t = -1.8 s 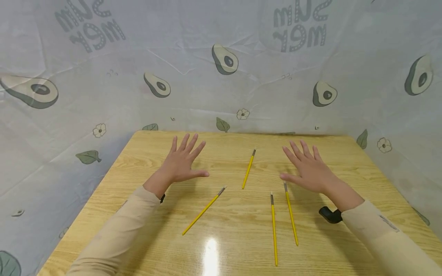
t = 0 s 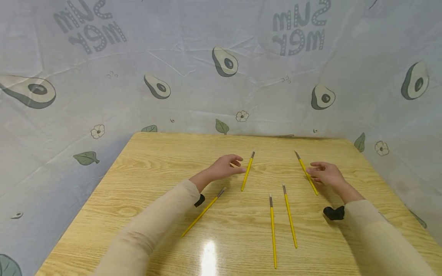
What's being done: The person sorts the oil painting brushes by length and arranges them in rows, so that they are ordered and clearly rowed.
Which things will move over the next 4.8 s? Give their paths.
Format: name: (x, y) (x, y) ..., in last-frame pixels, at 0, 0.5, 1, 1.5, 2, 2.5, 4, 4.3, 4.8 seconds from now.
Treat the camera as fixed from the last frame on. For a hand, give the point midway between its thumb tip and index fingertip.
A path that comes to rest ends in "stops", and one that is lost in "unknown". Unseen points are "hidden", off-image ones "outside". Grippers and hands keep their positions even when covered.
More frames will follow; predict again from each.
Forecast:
short yellow paintbrush: (248, 171) (248, 171) (248, 171) (248, 171) (248, 170) (248, 170) (247, 163) (244, 160) (231, 156)
left hand: (249, 165) (254, 166) (255, 168) (255, 169) (254, 169) (253, 169) (252, 162) (248, 159) (235, 155)

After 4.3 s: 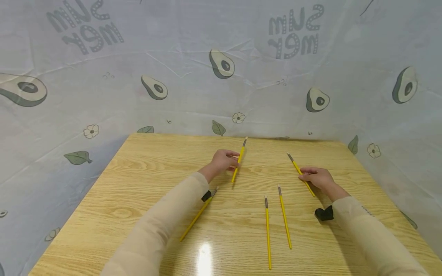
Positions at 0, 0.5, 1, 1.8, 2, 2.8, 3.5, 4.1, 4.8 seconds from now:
short yellow paintbrush: (240, 160) (227, 156) (214, 155) (199, 155) stops
short yellow paintbrush: (301, 174) (300, 174) (301, 174) (301, 174) (300, 173) (281, 165) (264, 161) (242, 152) (220, 155)
left hand: (244, 160) (232, 156) (218, 153) (204, 154) (202, 154) (203, 154) stops
right hand: (304, 172) (304, 173) (304, 173) (304, 174) (303, 173) (285, 165) (268, 159) (246, 150) (223, 153)

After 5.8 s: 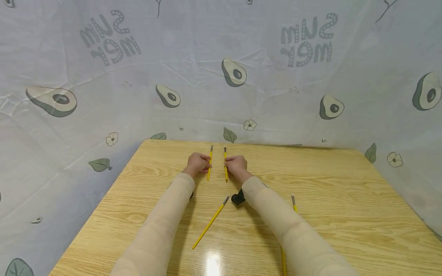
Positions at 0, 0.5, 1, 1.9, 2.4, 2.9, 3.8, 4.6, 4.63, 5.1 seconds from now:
left hand: (216, 162) (216, 163) (215, 163) (215, 162) (216, 159) (224, 175) (222, 208) (222, 217) stops

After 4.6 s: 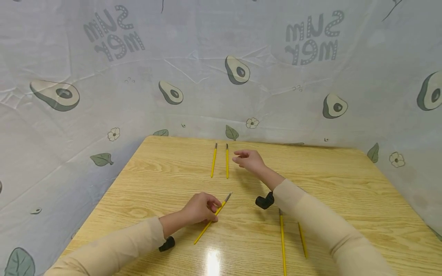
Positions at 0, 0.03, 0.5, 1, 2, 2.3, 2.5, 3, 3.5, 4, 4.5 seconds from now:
long yellow paintbrush: (213, 219) (213, 218) (213, 217) (212, 216) (204, 209) (201, 209) (199, 209) (197, 212) stops
left hand: (224, 214) (224, 214) (223, 213) (222, 212) (213, 203) (209, 202) (207, 203) (205, 206) (207, 206) stops
right hand: (237, 156) (237, 156) (238, 163) (243, 167) (264, 185) (269, 193) (272, 199) (276, 213) (282, 219) (283, 223) (283, 225)

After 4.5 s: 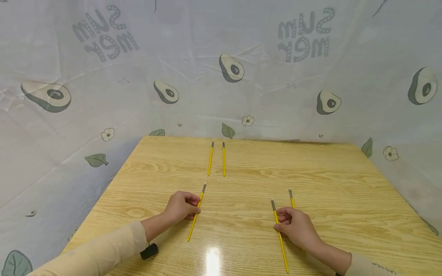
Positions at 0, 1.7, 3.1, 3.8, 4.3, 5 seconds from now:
long yellow paintbrush: (280, 235) (279, 232) (240, 223) (216, 220) (211, 212) (210, 212)
right hand: (279, 221) (277, 218) (241, 207) (219, 205) (215, 200) (213, 201)

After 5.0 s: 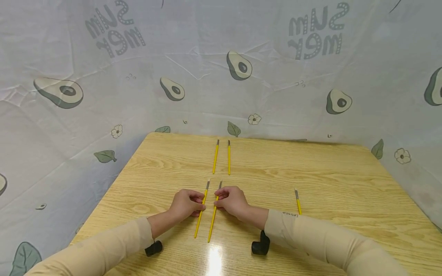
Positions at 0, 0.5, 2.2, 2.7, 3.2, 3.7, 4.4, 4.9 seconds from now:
right hand: (218, 200) (218, 200) (218, 200) (221, 201) (239, 197) (263, 193) (294, 197) (302, 203)

